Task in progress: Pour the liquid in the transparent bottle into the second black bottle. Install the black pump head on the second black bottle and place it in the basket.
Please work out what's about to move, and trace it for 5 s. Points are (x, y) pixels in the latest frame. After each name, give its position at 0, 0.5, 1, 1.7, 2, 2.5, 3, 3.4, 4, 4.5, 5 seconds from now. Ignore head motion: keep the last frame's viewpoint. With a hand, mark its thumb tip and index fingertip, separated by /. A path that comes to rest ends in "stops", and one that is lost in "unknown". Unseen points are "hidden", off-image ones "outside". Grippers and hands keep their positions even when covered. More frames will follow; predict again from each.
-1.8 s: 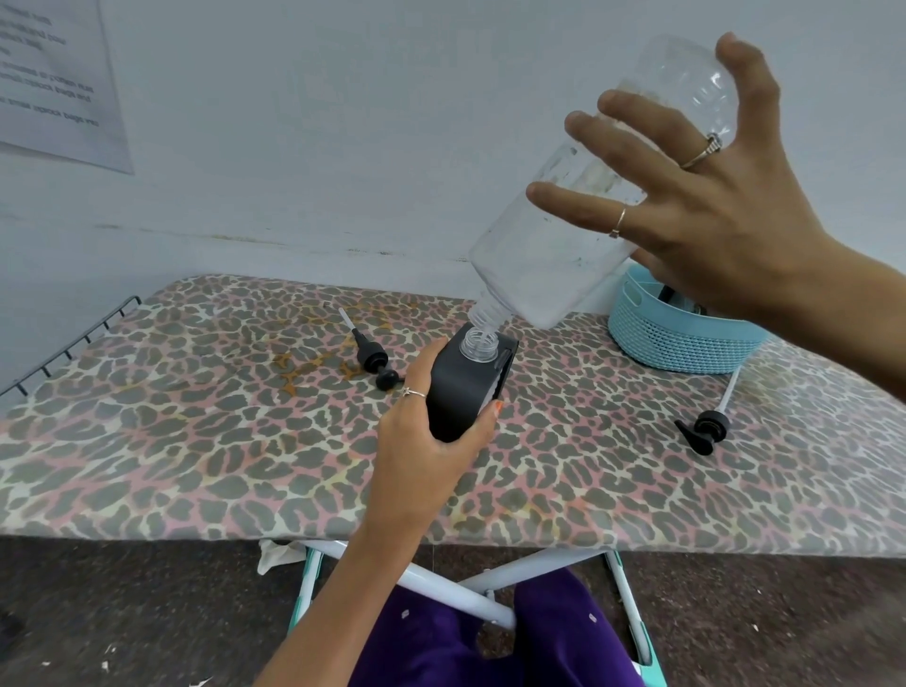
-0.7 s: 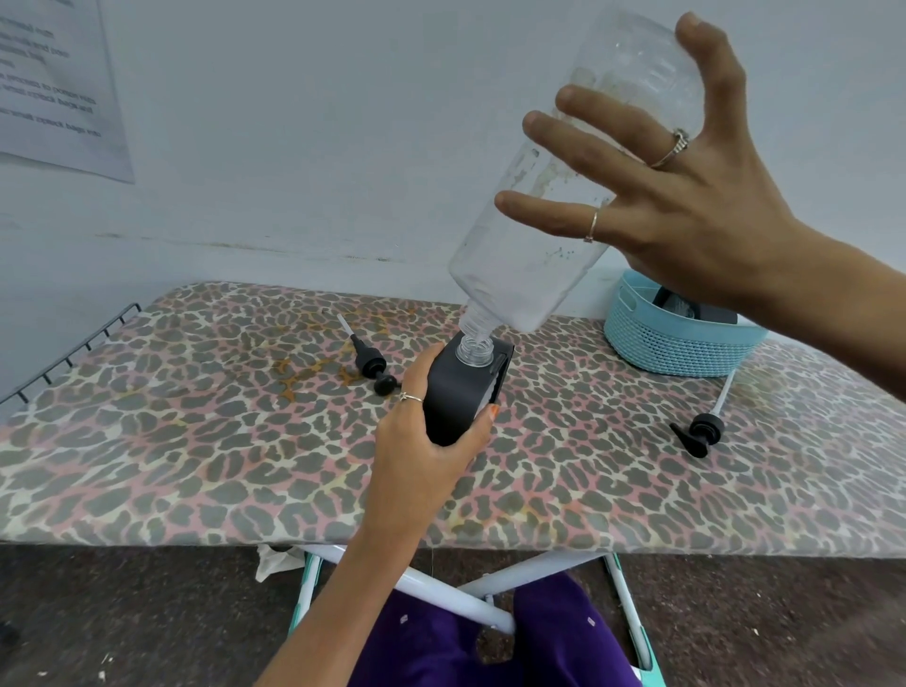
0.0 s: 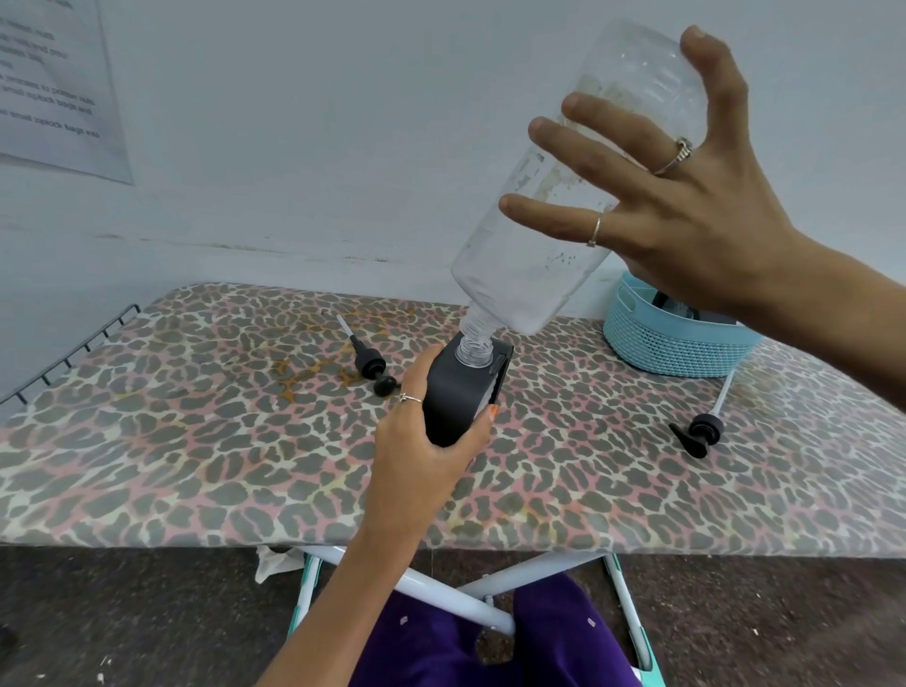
transparent plastic bottle: (578, 184) (582, 211) (590, 327) (626, 348) (645, 353) stops
black bottle with clear window: (464, 391) (463, 391) (460, 392) (464, 395) (462, 397) (460, 398) (397, 408) (308, 421) (311, 417) (309, 420) (304, 423)
black pump head with short tube: (369, 363) (369, 363) (369, 363) (369, 363) (369, 363) (369, 363) (369, 363) (372, 362) (444, 276) (374, 255) (310, 339)
left hand: (490, 414)/(445, 346) (490, 413)/(447, 345) (490, 411)/(448, 343) (493, 412)/(449, 343) (484, 413)/(446, 348) (479, 411)/(443, 350) (417, 418)/(378, 358) (338, 429)/(284, 370) (337, 427)/(281, 391) (328, 424)/(275, 392) (332, 424)/(272, 387)
right hand: (637, 164)/(525, 175) (641, 213)/(535, 191) (610, 370)/(584, 273) (587, 380)/(635, 321) (596, 377)/(658, 330) (593, 395)/(648, 359) (518, 443)/(530, 400) (429, 382)/(372, 344) (432, 271)/(432, 272) (367, 232)/(366, 261) (280, 350)/(297, 344)

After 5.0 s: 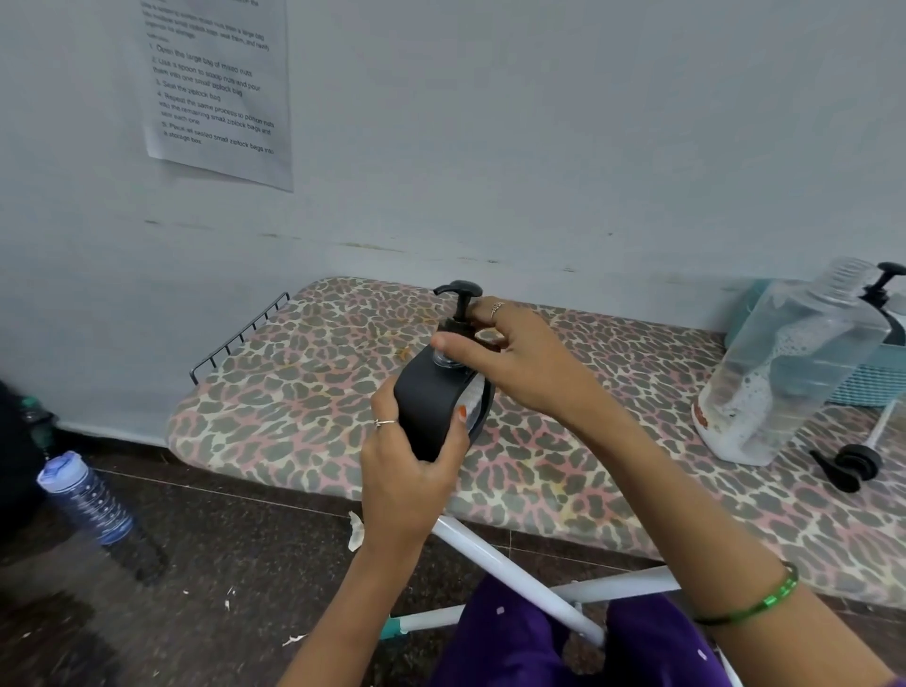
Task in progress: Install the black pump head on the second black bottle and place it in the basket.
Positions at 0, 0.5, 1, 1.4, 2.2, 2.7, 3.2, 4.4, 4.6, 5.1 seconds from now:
black bottle with clear window: (440, 402) (441, 402) (441, 401) (441, 401) (445, 401) (445, 402) (451, 406) outside outside (860, 262)
black pump head with short tube: (456, 327) (452, 336) (451, 336) (453, 334) (452, 335) (451, 336) (460, 336) outside outside (883, 196)
left hand: (467, 405)/(413, 368) (464, 407)/(413, 373) (463, 410)/(411, 374) (469, 410)/(412, 372) (468, 406)/(414, 376) (466, 408)/(410, 373) (471, 415)/(423, 377) (625, 445)/(592, 411) (623, 450)/(590, 396) (623, 454)/(600, 394)
right hand: (429, 335)/(437, 332) (453, 342)/(430, 322) (452, 353)/(432, 321) (422, 345)/(446, 321) (457, 357)/(441, 319) (444, 355)/(441, 312) (450, 353)/(447, 312) outside outside (849, 220)/(892, 227)

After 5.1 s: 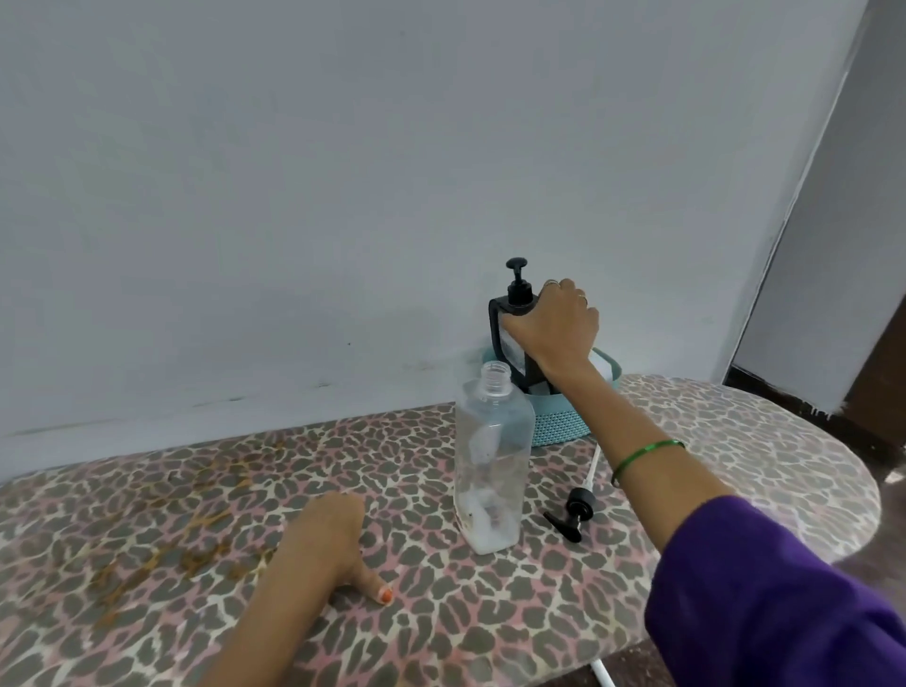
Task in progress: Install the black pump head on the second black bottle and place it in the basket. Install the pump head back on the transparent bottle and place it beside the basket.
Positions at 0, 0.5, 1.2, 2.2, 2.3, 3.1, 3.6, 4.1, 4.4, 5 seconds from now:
black bottle with clear window: (521, 344) (516, 356) (527, 377) stops
black pump head with short tube: (520, 289) (519, 316) (524, 350) (524, 350) (524, 350) (524, 350) (524, 350) hidden hidden hidden
black pump head with long tube: (580, 503) (580, 503) (580, 503) (625, 483) (665, 443) (740, 157) (613, 240) (534, 327) (534, 327) (519, 374)
left hand: (390, 594)/(359, 529) (392, 589)/(361, 528) (394, 591)/(363, 544) (554, 507)/(475, 424) (552, 510)/(478, 428) (550, 532)/(466, 440) stops
right hand: (510, 306)/(541, 304) (512, 336)/(539, 335) (554, 401)/(556, 387) (630, 501)/(609, 465) (668, 467)/(654, 430) (755, 158)/(722, 161) (621, 236)/(606, 228) (544, 320)/(530, 309) (542, 323)/(529, 309) (494, 383)/(531, 361)

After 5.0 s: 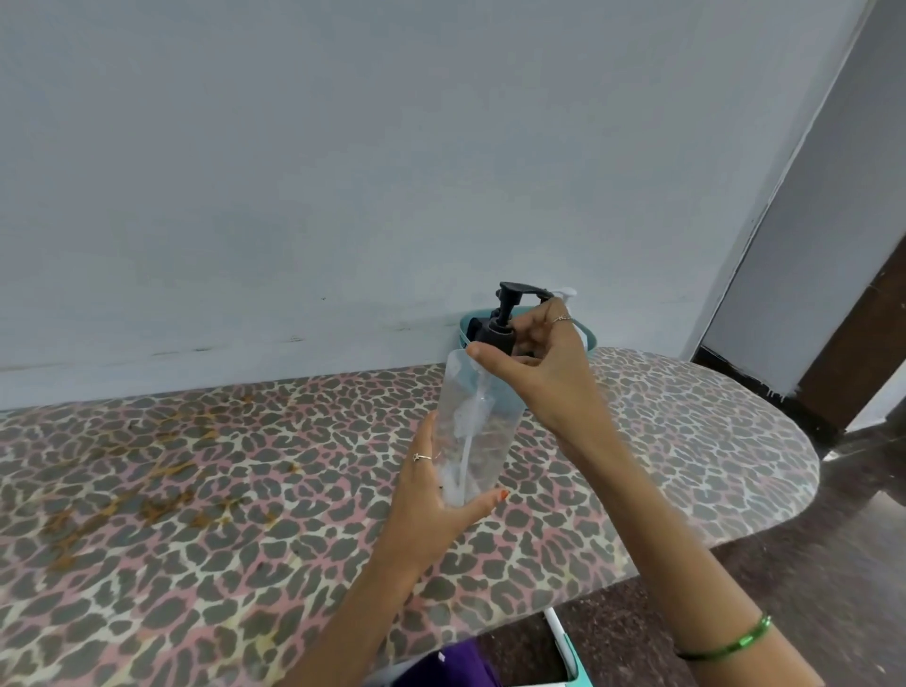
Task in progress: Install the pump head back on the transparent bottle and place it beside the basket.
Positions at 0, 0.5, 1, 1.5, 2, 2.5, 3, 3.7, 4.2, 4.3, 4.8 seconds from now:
right hand: (470, 344)/(509, 324) (469, 348)/(497, 322) (482, 344)/(502, 330) (477, 346)/(499, 333) (472, 342)/(505, 323) (479, 346)/(482, 321) (500, 354)/(488, 320) (509, 358)/(491, 322) (499, 358)/(485, 318) (497, 358)/(482, 327) (491, 358)/(480, 323)

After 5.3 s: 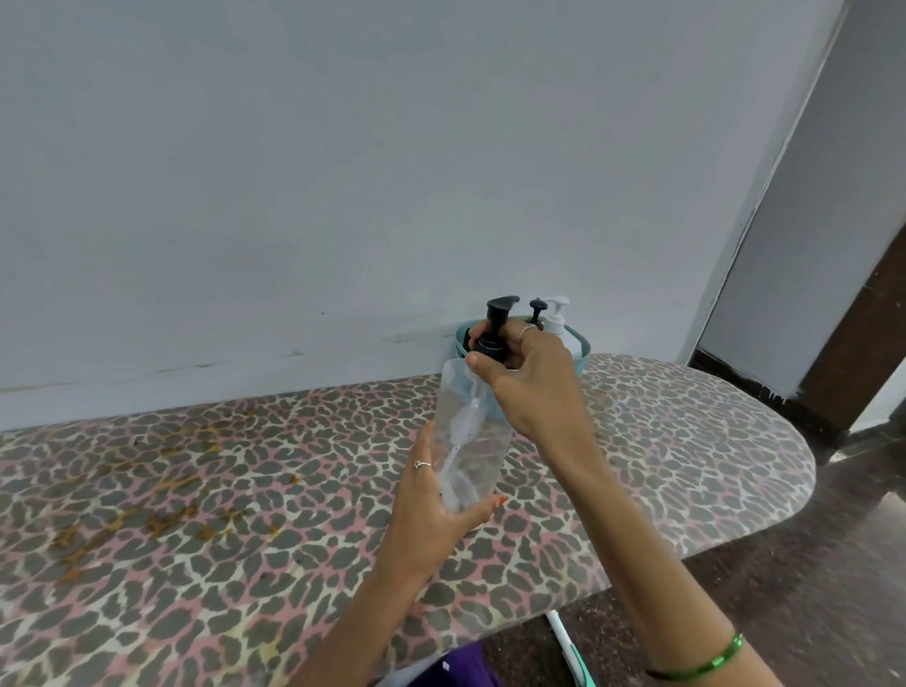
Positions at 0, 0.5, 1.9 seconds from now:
transparent plastic bottle: (473, 432) (469, 429) (598, 327)
black pump head with long tube: (490, 347) (479, 347) (603, 268)
left hand: (513, 496)/(430, 415) (507, 492)/(438, 426) (480, 512)/(455, 477)
right hand: (468, 352)/(468, 331) (422, 438)/(504, 358) (580, 323)/(612, 302)

